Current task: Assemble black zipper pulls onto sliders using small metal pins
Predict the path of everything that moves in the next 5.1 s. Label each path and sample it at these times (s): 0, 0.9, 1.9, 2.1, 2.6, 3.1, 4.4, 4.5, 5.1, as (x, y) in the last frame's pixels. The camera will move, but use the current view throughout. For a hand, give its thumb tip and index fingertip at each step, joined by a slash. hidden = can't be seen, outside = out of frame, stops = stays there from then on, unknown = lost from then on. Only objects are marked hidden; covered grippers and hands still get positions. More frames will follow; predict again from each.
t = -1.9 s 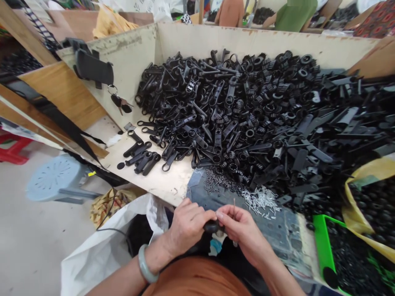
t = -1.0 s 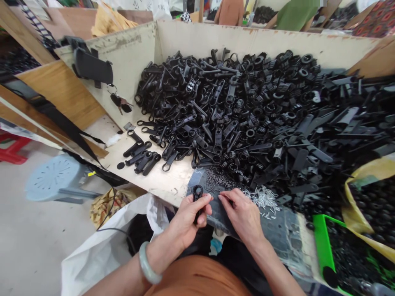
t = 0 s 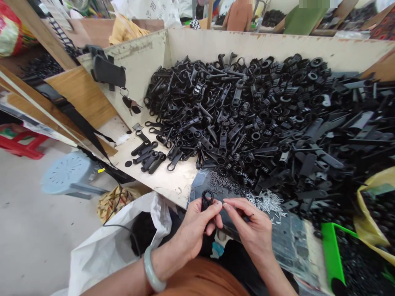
black plastic ring-ended piece: (206, 203) (217, 206) (220, 206) (220, 207) (214, 203) (214, 201) (210, 202) (212, 204) (210, 187)
thin metal pin tool: (245, 217) (257, 223) (248, 215) (247, 217) hidden hidden hidden hidden hidden
small silver metal pin: (222, 204) (230, 208) hidden hidden hidden hidden hidden hidden hidden
left hand: (223, 200)/(219, 209) (236, 207)/(228, 216) (225, 225)/(224, 218) (224, 224)/(222, 218) (221, 207)/(217, 215) (219, 204)/(218, 210) (217, 205)/(212, 209) (216, 207)/(212, 208) (224, 189)/(215, 185)
right hand: (227, 205)/(223, 204) (234, 212)/(231, 210) (227, 209)/(225, 211) (227, 211)/(224, 214) (228, 216)/(217, 208) (237, 217)/(224, 205) (223, 221)/(212, 212) (227, 221)/(216, 218) (255, 187)/(262, 191)

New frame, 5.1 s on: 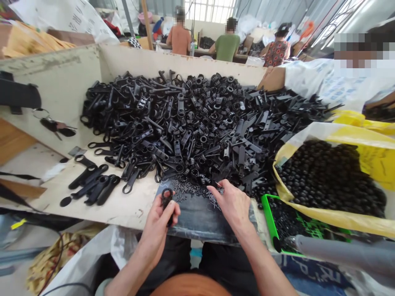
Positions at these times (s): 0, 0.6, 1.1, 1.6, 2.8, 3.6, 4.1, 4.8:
black plastic ring-ended piece: (167, 202) (181, 203) (169, 213) (169, 206) (197, 217) (210, 213) (184, 207) (184, 208)
flat black plastic lever: hidden (198, 191) (186, 208) (182, 209) (202, 231) (214, 226) (187, 216) (183, 223)
left hand: (178, 199)/(173, 197) (187, 195)/(185, 193) (181, 212)/(177, 206) (180, 204)/(179, 199) (205, 218)/(210, 216) (228, 216)/(222, 210) (197, 209)/(196, 202) (190, 209)/(198, 210)
right hand: (212, 186)/(218, 188) (211, 199)/(211, 213) (189, 212)/(188, 212) (184, 215)/(184, 203) (207, 234)/(203, 216) (224, 229)/(213, 219) (195, 221)/(191, 209) (199, 210)/(196, 202)

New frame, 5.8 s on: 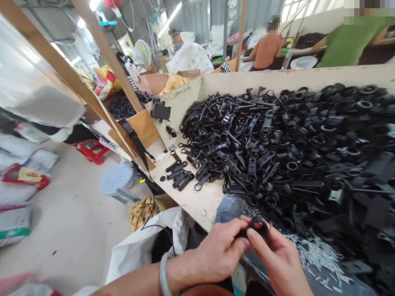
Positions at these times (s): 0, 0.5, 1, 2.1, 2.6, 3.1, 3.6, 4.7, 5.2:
black plastic ring-ended piece: (254, 229) (236, 224) (256, 237) (255, 245) (266, 242) (263, 258) (266, 253) (270, 242) (260, 245)
flat black plastic lever: (244, 234) (226, 229) (244, 235) (241, 248) (254, 244) hidden hidden hidden hidden
thin metal pin tool: hidden hidden hidden hidden hidden hidden (301, 280) hidden (278, 249)
left hand: (246, 242)/(257, 237) (235, 233)/(243, 227) (251, 240)/(253, 236) (260, 270)/(265, 232) (265, 253)/(272, 256) (267, 283)/(284, 251) (277, 293)/(263, 220) (261, 251)/(264, 234) (269, 260)/(270, 255)
right hand: (249, 231)/(243, 220) (230, 227)/(227, 219) (252, 237)/(249, 232) (253, 245)/(246, 243) (260, 243)/(252, 233) (252, 261)/(247, 264) (255, 256)/(247, 257) (262, 242)/(254, 237) (252, 251)/(241, 229)

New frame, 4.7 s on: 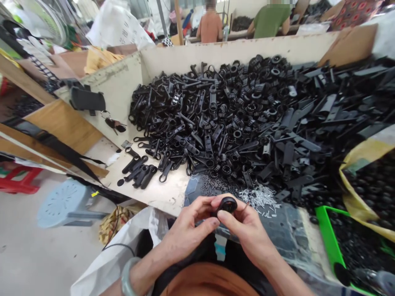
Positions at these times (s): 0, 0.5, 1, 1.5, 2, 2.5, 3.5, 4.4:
black plastic ring-ended piece: (225, 206) (219, 212) (220, 220) (207, 197) (153, 193) (150, 189) (154, 169) hidden
flat black plastic lever: hidden hidden hidden (206, 211) (155, 198) (151, 194) (152, 173) hidden
black plastic ring-ended piece: (166, 172) (166, 172) (166, 172) (166, 172) (166, 172) (166, 172) (175, 167) (226, 212)
thin metal pin tool: hidden (232, 209) (234, 224) (222, 186) hidden hidden hidden hidden
left hand: (219, 218)/(221, 202) (226, 222)/(229, 217) (225, 227)/(230, 225) (209, 198)/(218, 193) (153, 194)/(156, 191) (148, 191)/(152, 185) (151, 177)/(151, 169) (188, 159)/(184, 148)
right hand: (218, 210)/(214, 207) (211, 221)/(204, 205) (212, 223)/(207, 212) (204, 188)/(200, 186) (162, 180)/(166, 178) (151, 201)/(157, 204) (178, 169)/(171, 169) (230, 206)/(223, 207)

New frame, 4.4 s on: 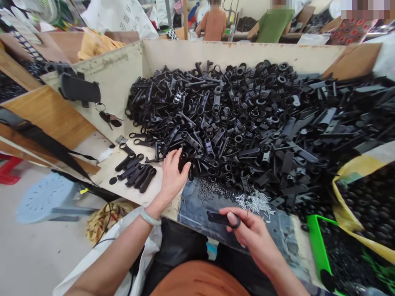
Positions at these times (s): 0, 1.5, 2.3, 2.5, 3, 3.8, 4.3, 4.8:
black plastic ring-ended piece: (223, 220) (212, 215) (218, 219) (217, 219) (219, 221) (203, 220) (202, 221) (198, 206)
thin metal pin tool: hidden hidden (249, 236) (250, 235) (240, 226) (225, 213) (224, 216) (237, 211)
left hand: (187, 162)/(183, 149) (221, 219)/(223, 215) (221, 226)/(225, 216) (220, 225)/(225, 220) (223, 226)/(227, 223) (210, 234)/(207, 227) (212, 232)/(207, 229) (200, 208)/(195, 211)
right hand: (228, 214)/(220, 214) (222, 216)/(214, 205) (226, 220)/(224, 212) (226, 221)/(224, 213) (226, 226)/(226, 218) (210, 214)/(203, 211) (208, 219)/(200, 211) (226, 206)/(224, 207)

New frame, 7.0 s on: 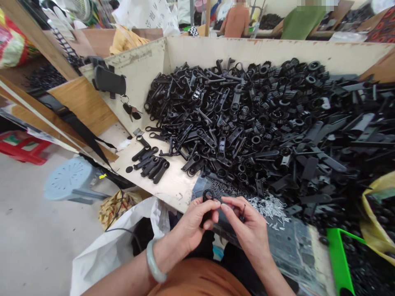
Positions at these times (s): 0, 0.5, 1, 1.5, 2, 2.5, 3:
black plastic ring-ended piece: (207, 202) (216, 211) (218, 209) (216, 206) (213, 203) stops
thin metal pin tool: (243, 211) (252, 211) (244, 218) (242, 221) hidden hidden hidden
left hand: (220, 203)/(215, 210) (226, 224)/(228, 217) (223, 228)/(223, 223) (223, 210)/(221, 219) (219, 203)/(218, 212) stops
right hand: (225, 206)/(221, 202) (235, 207)/(233, 205) (225, 212)/(222, 210) (224, 212)/(219, 213) (245, 216)/(235, 214) (233, 219)/(220, 199) (233, 214)/(220, 206)

